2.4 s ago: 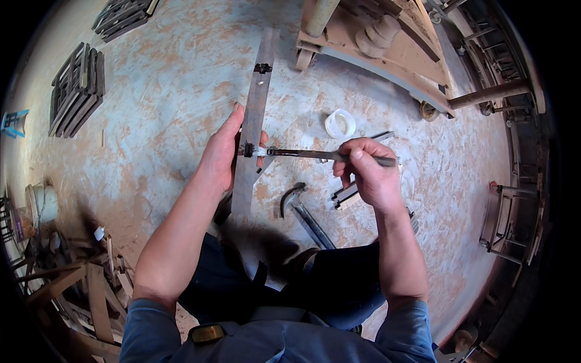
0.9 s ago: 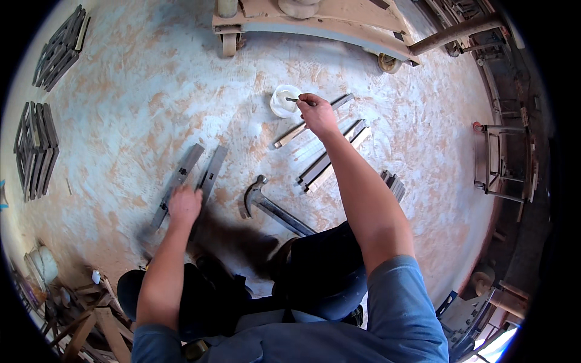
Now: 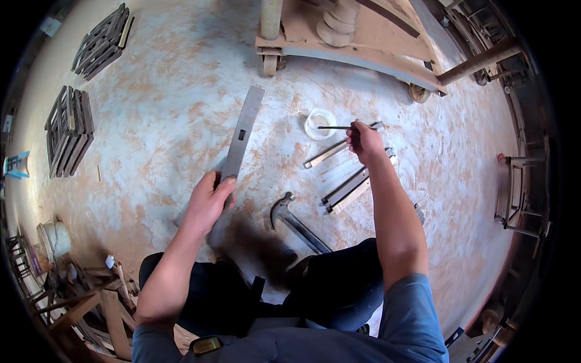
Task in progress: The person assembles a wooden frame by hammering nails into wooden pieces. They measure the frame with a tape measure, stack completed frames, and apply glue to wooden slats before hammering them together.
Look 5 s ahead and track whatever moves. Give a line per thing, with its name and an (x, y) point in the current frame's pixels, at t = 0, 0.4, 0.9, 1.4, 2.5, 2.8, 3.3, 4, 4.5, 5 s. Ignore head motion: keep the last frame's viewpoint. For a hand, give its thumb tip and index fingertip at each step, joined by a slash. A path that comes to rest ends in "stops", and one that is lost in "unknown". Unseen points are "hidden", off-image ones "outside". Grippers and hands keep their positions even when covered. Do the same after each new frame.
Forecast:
dark wooden rail with two mortises: (233, 163) (245, 161) (252, 161) (252, 159) (251, 163) (251, 164) (227, 146) (184, 135) (188, 128) (201, 129)
long thin glue brush: (343, 128) (356, 121) (327, 135) (321, 139) (329, 130) (325, 129) (349, 121) (340, 126) (342, 115) (299, 144)
left hand: (231, 181)/(230, 184) (244, 168)/(245, 170) (251, 172)/(250, 175) (248, 175)/(242, 170) (249, 169)/(250, 167) (247, 167)/(253, 168) (216, 144)/(225, 149) (183, 140)/(194, 129) (187, 131)/(197, 125) (199, 131)/(210, 127)
right hand: (357, 119)/(351, 124) (375, 113)/(366, 117) (335, 126)/(329, 132) (318, 135)/(315, 141) (336, 121)/(329, 128) (335, 119)/(327, 128) (348, 118)/(346, 120) (345, 121)/(341, 124) (369, 104)/(355, 111) (308, 133)/(300, 136)

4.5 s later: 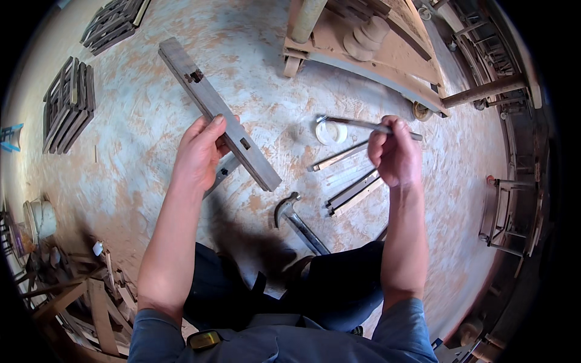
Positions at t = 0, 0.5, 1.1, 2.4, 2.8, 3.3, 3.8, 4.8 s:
dark wooden rail with two mortises: (218, 115) (231, 119) (239, 119) (237, 134) (244, 163) (233, 196) (224, 191) (236, 200)
long thin glue brush: (368, 125) (325, 146) (317, 158) (361, 121) (346, 132) (347, 139) (342, 136) (342, 136)
left hand: (219, 117)/(227, 114) (232, 120)/(240, 117) (249, 125)/(247, 124) (239, 132)/(243, 131) (250, 172)/(236, 165) (231, 206)/(224, 199) (221, 201)/(212, 197) (229, 170)/(220, 157)
right hand: (396, 119)/(382, 124) (346, 138)/(335, 139) (325, 155)/(320, 156) (376, 115)/(364, 120) (353, 128)/(348, 131) (370, 136)/(367, 145) (399, 225)/(399, 224) (370, 253)/(379, 247)

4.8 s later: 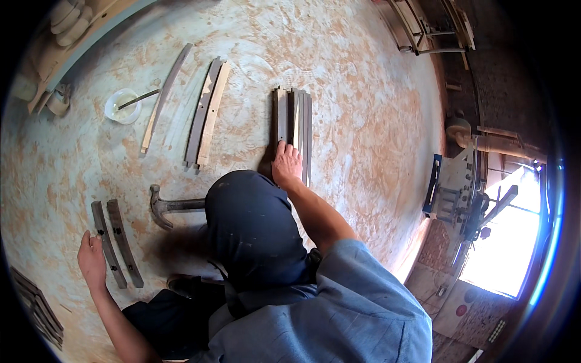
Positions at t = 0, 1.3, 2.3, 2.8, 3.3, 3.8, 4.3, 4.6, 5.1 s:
long thin glue brush: (138, 99) (138, 99) (128, 82) (140, 94) (119, 56) (84, 91) (86, 94) (90, 86) (90, 94)
dark wooden slat with tenon ends: (281, 132) (74, 214) (78, 236) (78, 235) (76, 216) (75, 214) (77, 217) (80, 224) (80, 230)
left hand: (95, 237)/(85, 232) (78, 208)/(79, 197) (62, 224)/(81, 219) (60, 226)/(81, 220) (77, 216)/(85, 218) (78, 219)/(86, 221) (80, 220)/(88, 224) (83, 224)/(76, 216) (85, 231)/(72, 225)
right hand: (281, 157)/(286, 143) (122, 223)/(133, 206) (129, 72)/(132, 75) (156, 67)/(153, 81) (153, 26)/(142, 42) (100, 55)/(100, 70) (99, 58)/(100, 73) (100, 58)/(101, 71) (94, 72)/(96, 84)

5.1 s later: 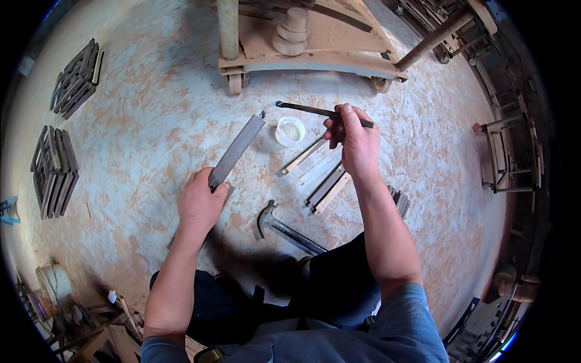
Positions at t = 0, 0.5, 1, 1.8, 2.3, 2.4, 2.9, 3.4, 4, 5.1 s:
long thin glue brush: (325, 113) (310, 122) (308, 121) (277, 138) (226, 198) (223, 198) (212, 204) (228, 176) (225, 187) (228, 183)
dark wooden slat with tenon ends: (215, 180) (214, 180) (211, 181) (158, 170) (157, 174) (159, 175) (158, 175) (154, 172) (154, 174) (157, 176)
left hand: (223, 184)/(208, 171) (220, 188)/(204, 174) (212, 188)/(206, 165) (141, 149)/(150, 154) (136, 158)/(146, 160) (140, 157)/(148, 160) (141, 156)/(149, 161) (130, 157)/(141, 153) (131, 159)/(141, 159) (131, 162)/(144, 154)
right hand: (342, 106)/(332, 111) (322, 115)/(314, 122) (323, 114)/(315, 119) (331, 117)/(313, 129) (266, 182)/(262, 192) (262, 186)/(258, 193) (255, 200)/(251, 203) (279, 147)/(268, 164) (268, 174)/(262, 181) (272, 151)/(264, 166)

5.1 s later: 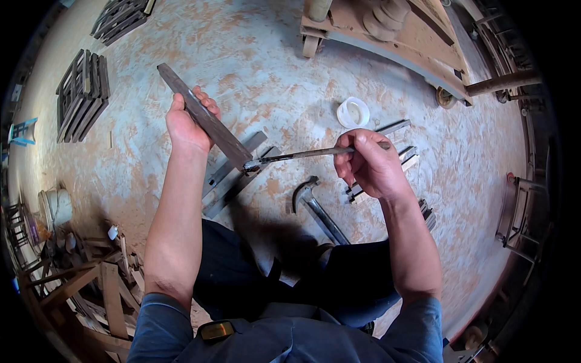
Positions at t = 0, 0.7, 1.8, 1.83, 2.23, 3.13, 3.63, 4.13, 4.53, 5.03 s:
long thin glue brush: (320, 152) (332, 144) (361, 123) (366, 126) stops
dark wooden slat with tenon ends: (205, 118) (197, 115) (198, 111) (197, 112) (198, 100) (196, 117) (208, 139) (209, 155) (210, 155) (229, 175)
black claw hammer: (320, 213) (320, 213) (320, 213) (320, 213) (320, 213) (322, 210) (355, 152) (379, 160) (378, 158) (364, 158)
left hand: (177, 96)/(196, 90) (167, 97)/(187, 91) (175, 85)/(196, 82) (174, 85)/(195, 80) (178, 84)/(198, 76) (206, 108)/(201, 95) (219, 129)/(212, 123) (212, 144)/(206, 141) (214, 142)/(208, 144) (247, 163)/(239, 162)
right hand: (361, 132)/(343, 144) (369, 119)/(348, 133) (389, 127)/(386, 135) (393, 127)/(389, 136) (412, 139)/(403, 148) (319, 218)/(328, 211) (345, 153)/(339, 148) (358, 147)/(353, 154) (355, 147)/(351, 155) (335, 168)/(339, 150)

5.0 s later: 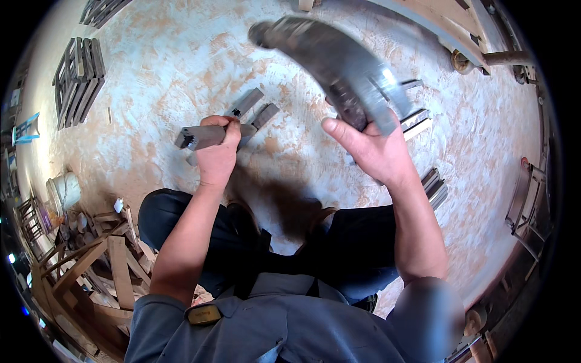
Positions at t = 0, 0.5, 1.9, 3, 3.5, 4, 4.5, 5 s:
dark wooden slat with tenon ends: (216, 135) hidden hidden hidden hidden (222, 129) (228, 112) (225, 107)
black claw hammer: (350, 104) (275, 184) (284, 229) (289, 202) (269, 196) (395, 143) (336, 185) (329, 181)
left hand: (236, 121)/(226, 121) (244, 134)/(246, 121) (250, 129)/(243, 125) (250, 130)/(245, 127) (246, 130)/(242, 126) (245, 122)/(239, 120) (239, 101)/(238, 98) (231, 102)/(215, 85)
right hand: (324, 122)/(331, 101) (294, 181)/(315, 141) (289, 190)/(323, 163) (286, 191)/(319, 162) (281, 187)/(316, 159) (380, 155)/(394, 151) (330, 196)/(338, 193) (368, 199)/(373, 197)

